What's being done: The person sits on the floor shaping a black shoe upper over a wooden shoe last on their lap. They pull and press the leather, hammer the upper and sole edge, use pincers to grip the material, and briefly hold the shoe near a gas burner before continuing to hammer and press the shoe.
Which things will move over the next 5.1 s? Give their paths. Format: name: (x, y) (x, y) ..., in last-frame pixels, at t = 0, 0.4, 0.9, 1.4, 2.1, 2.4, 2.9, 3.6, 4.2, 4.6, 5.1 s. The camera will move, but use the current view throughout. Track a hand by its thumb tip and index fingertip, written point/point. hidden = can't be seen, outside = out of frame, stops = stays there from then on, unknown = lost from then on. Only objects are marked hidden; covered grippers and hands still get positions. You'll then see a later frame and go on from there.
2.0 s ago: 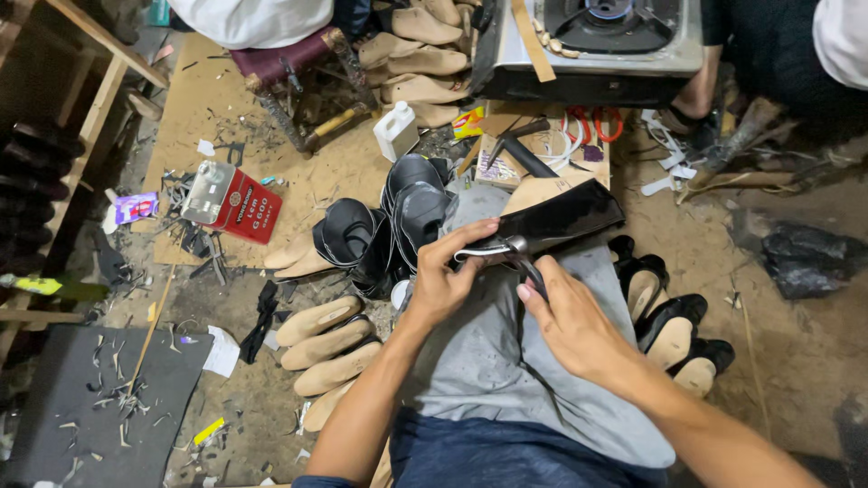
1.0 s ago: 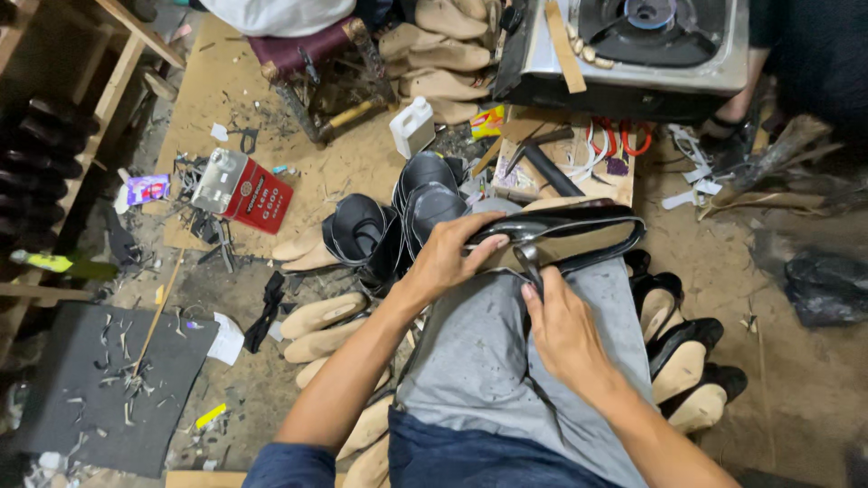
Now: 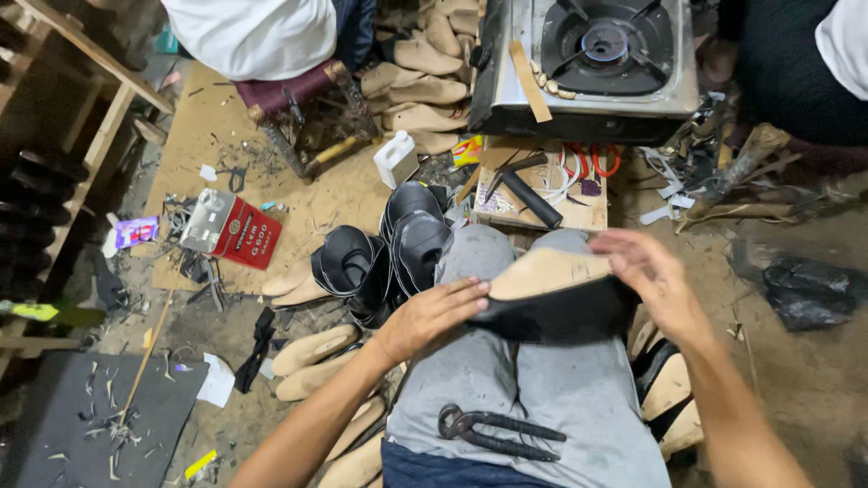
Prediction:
black shoe upper on wooden last: (553, 297) (541, 286) (518, 252) (526, 265) (546, 272) (560, 306) (568, 309) (575, 311) (553, 300) (550, 319) (545, 321)
left hand: (461, 322)/(486, 300) (468, 282)/(482, 274) (503, 277)/(510, 255) (507, 295)/(510, 274) (497, 257)/(487, 218) (576, 266)/(573, 237) (585, 268)/(579, 240) (594, 272)/(587, 247) (567, 283)/(554, 232) (556, 290)/(544, 254) (559, 272)/(558, 243)
right hand: (611, 266)/(606, 241) (601, 313)/(586, 302) (590, 305)/(584, 293) (582, 307)/(576, 299) (596, 315)/(568, 297) (572, 309)/(546, 295) (571, 314)/(548, 298) (569, 318)/(550, 302) (607, 291)/(602, 270) (573, 278)/(586, 269) (566, 280)/(579, 269)

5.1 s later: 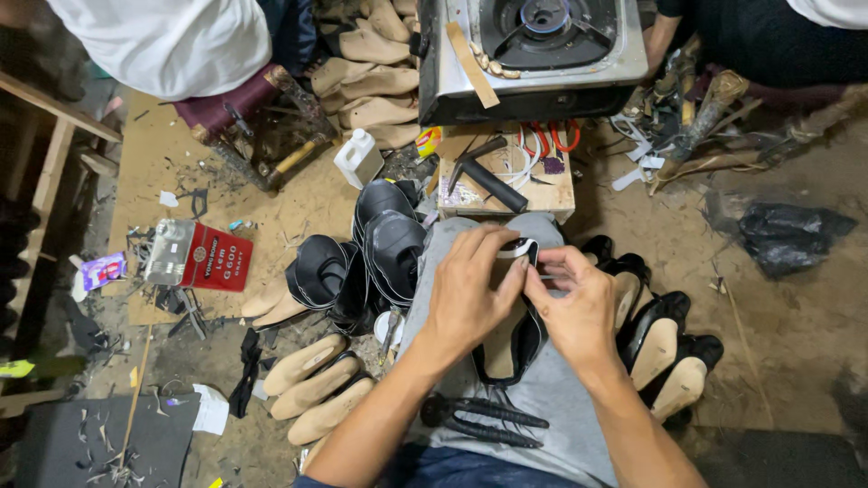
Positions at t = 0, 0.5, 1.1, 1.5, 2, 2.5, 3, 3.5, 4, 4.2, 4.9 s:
black shoe upper on wooden last: (509, 314) (505, 314) (516, 309) (527, 316) (532, 320) (490, 289) (541, 228) (517, 235) (495, 277) (486, 291) (520, 230)
black metal pincers: (484, 420) (484, 420) (484, 420) (484, 420) (484, 420) (484, 420) (484, 420) (484, 420) (484, 420) (484, 420) (445, 419)
left hand: (515, 264)/(509, 235) (513, 260)/(500, 252) (511, 270)/(503, 234) (521, 280)/(527, 241) (544, 297)/(548, 251) (477, 272)/(479, 230) (512, 268)/(510, 237) (485, 265)/(494, 242) (444, 233)/(453, 212) (463, 247)/(470, 220) (532, 235)/(524, 186)
right hand: (527, 269)/(540, 255) (518, 270)/(531, 256) (542, 265)/(557, 245) (538, 271)/(552, 246) (559, 269)/(569, 262) (581, 296)/(600, 250) (551, 333)/(585, 283) (499, 341)/(546, 287) (564, 314)/(531, 301) (551, 317)/(522, 309) (440, 440)/(447, 394)

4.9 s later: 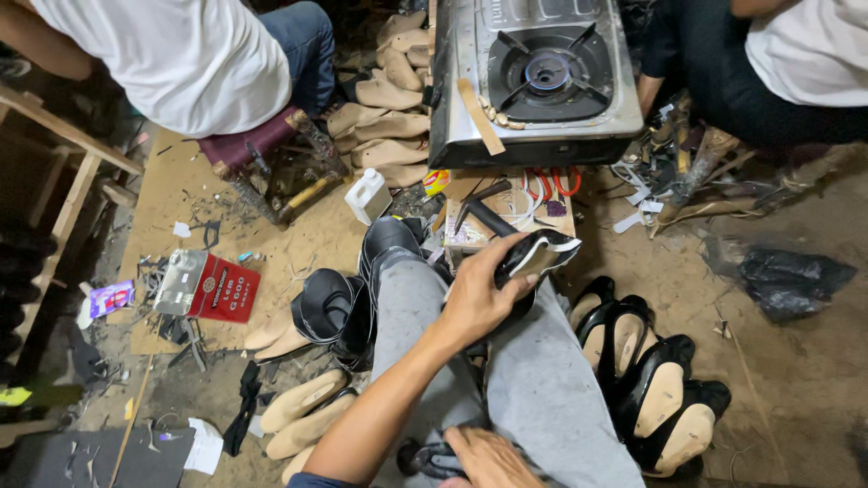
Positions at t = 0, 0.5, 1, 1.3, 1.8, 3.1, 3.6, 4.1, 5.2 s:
black shoe upper on wooden last: (522, 271) (514, 295) (522, 293) (527, 295) (531, 299) (525, 302) (524, 300) (523, 298) (524, 306)
black metal pincers: (445, 461) (578, 341) (611, 265) (612, 259) (609, 327) (583, 320) (585, 303) (578, 291) (579, 291)
left hand: (533, 276)/(526, 230) (532, 271)/(531, 232) (545, 290)/(548, 247) (550, 297)/(558, 251) (546, 298)/(555, 257) (555, 300)/(573, 252) (556, 289)/(566, 243) (547, 286)/(567, 239) (552, 268)/(559, 242)
right hand: (439, 484)/(447, 435) (552, 346)/(556, 341) (562, 279)/(579, 275) (570, 275)/(586, 275) (594, 341)/(575, 334) (568, 316)/(558, 329) (568, 305)/(569, 314) (599, 326)/(595, 308) (586, 311)/(589, 302)

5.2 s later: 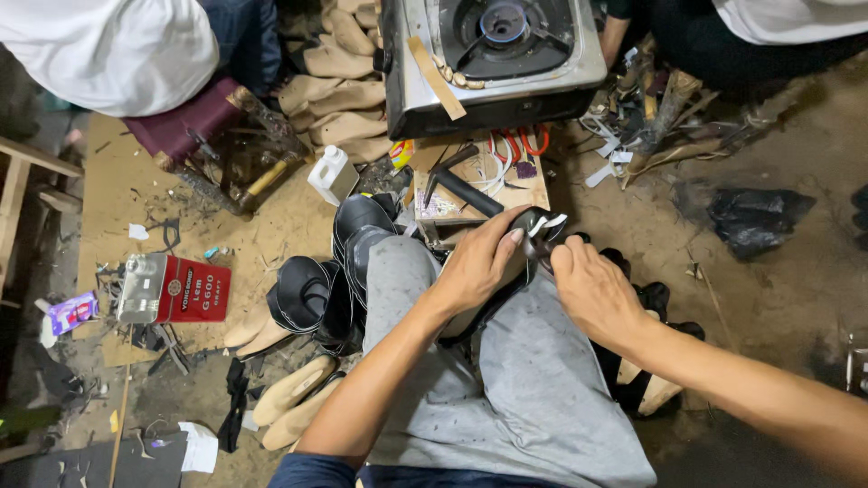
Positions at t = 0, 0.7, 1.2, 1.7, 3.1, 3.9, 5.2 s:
black shoe upper on wooden last: (495, 275) (496, 274) (495, 279) (491, 279) (496, 285) (475, 313) (479, 323)
black metal pincers: (549, 253) (558, 248) (548, 257) (539, 265) (555, 274) (509, 476) (509, 476)
cobbler's hammer with black handle: (464, 187) (464, 187) (464, 187) (464, 187) (464, 187) (464, 187) (584, 310)
left hand: (520, 233)/(525, 205) (519, 233)/(526, 208) (514, 236)/(525, 212) (516, 235)/(531, 213) (525, 242)/(539, 231) (464, 243)/(481, 234) (476, 272)/(479, 243)
right hand: (558, 272)/(560, 263) (584, 278)/(578, 264) (564, 282)/(567, 275) (542, 288)/(558, 280) (543, 292)/(559, 279) (471, 176)/(477, 167) (562, 324)/(554, 294)

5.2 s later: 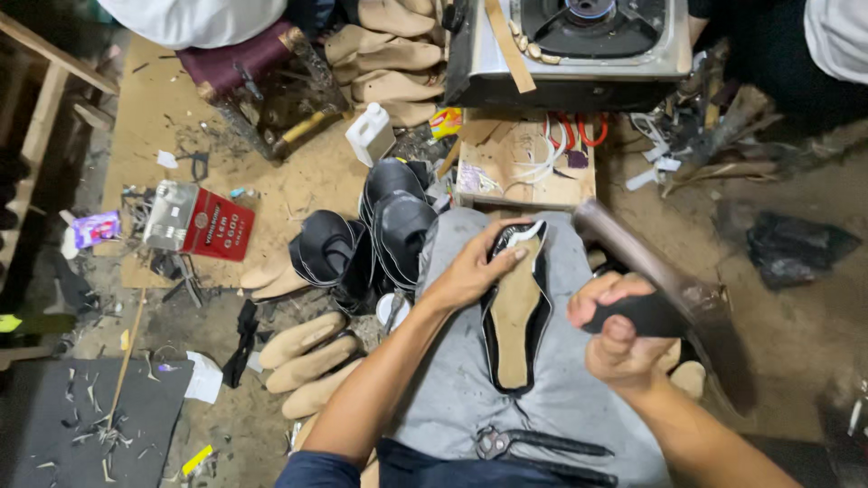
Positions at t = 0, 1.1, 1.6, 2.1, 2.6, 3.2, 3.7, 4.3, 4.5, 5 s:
black shoe upper on wooden last: (514, 306) (516, 322) (520, 328) (519, 326) (520, 326) (518, 330) (517, 337) (518, 339) (515, 343) (519, 256)
cobbler's hammer with black handle: (651, 309) (551, 282) (565, 277) (587, 314) (558, 307) (632, 290) (556, 271) (555, 276) (635, 286) (735, 299)
left hand: (520, 255)/(527, 226) (526, 272)/(529, 227) (533, 289)/(530, 245) (532, 281)/(529, 249) (474, 227)/(528, 237) (527, 275)/(534, 251) (528, 280)/(530, 249) (528, 281)/(532, 245) (525, 303)/(521, 269) (577, 266)/(587, 216)
right hand: (625, 319)/(617, 288) (545, 306)/(558, 287) (562, 312)/(569, 295) (563, 313)/(563, 304) (554, 332)/(562, 309) (593, 302)/(589, 287) (549, 295)/(560, 287) (543, 289)/(558, 269) (606, 301)/(609, 299) (719, 295)/(696, 294)

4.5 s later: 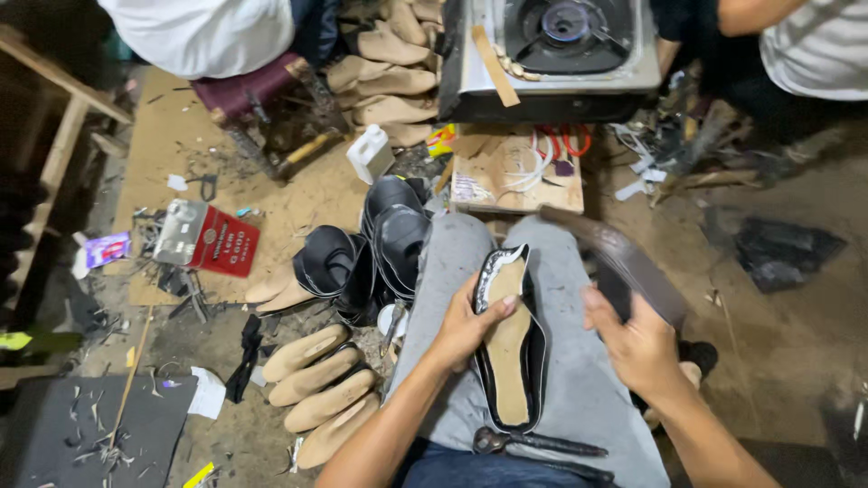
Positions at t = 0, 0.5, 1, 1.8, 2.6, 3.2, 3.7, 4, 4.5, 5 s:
black shoe upper on wooden last: (507, 339) (506, 251) (496, 257) (492, 259) (482, 288) (484, 287) (486, 287) (485, 290) (490, 289) (494, 257)
cobbler's hammer with black handle: (614, 275) (703, 282) (647, 290) (623, 293) (600, 269) (614, 255) (644, 259) (588, 255) (615, 280) (690, 269)
left hand: (515, 299)/(511, 269) (560, 258)/(566, 211) (551, 265)/(560, 223) (538, 268)/(538, 224) (523, 263)/(526, 232) (520, 262)/(518, 227) (521, 261)/(510, 233) (524, 265)/(516, 252) (525, 263)/(517, 238) (541, 269)/(545, 226)
right hand: (588, 291)/(593, 290) (690, 280)/(671, 282) (620, 303)/(623, 306) (602, 313)/(621, 294) (567, 279)/(570, 274) (586, 267)/(591, 266) (618, 254)/(607, 274) (576, 260)/(584, 250) (576, 269)/(573, 267) (662, 282)/(662, 274)

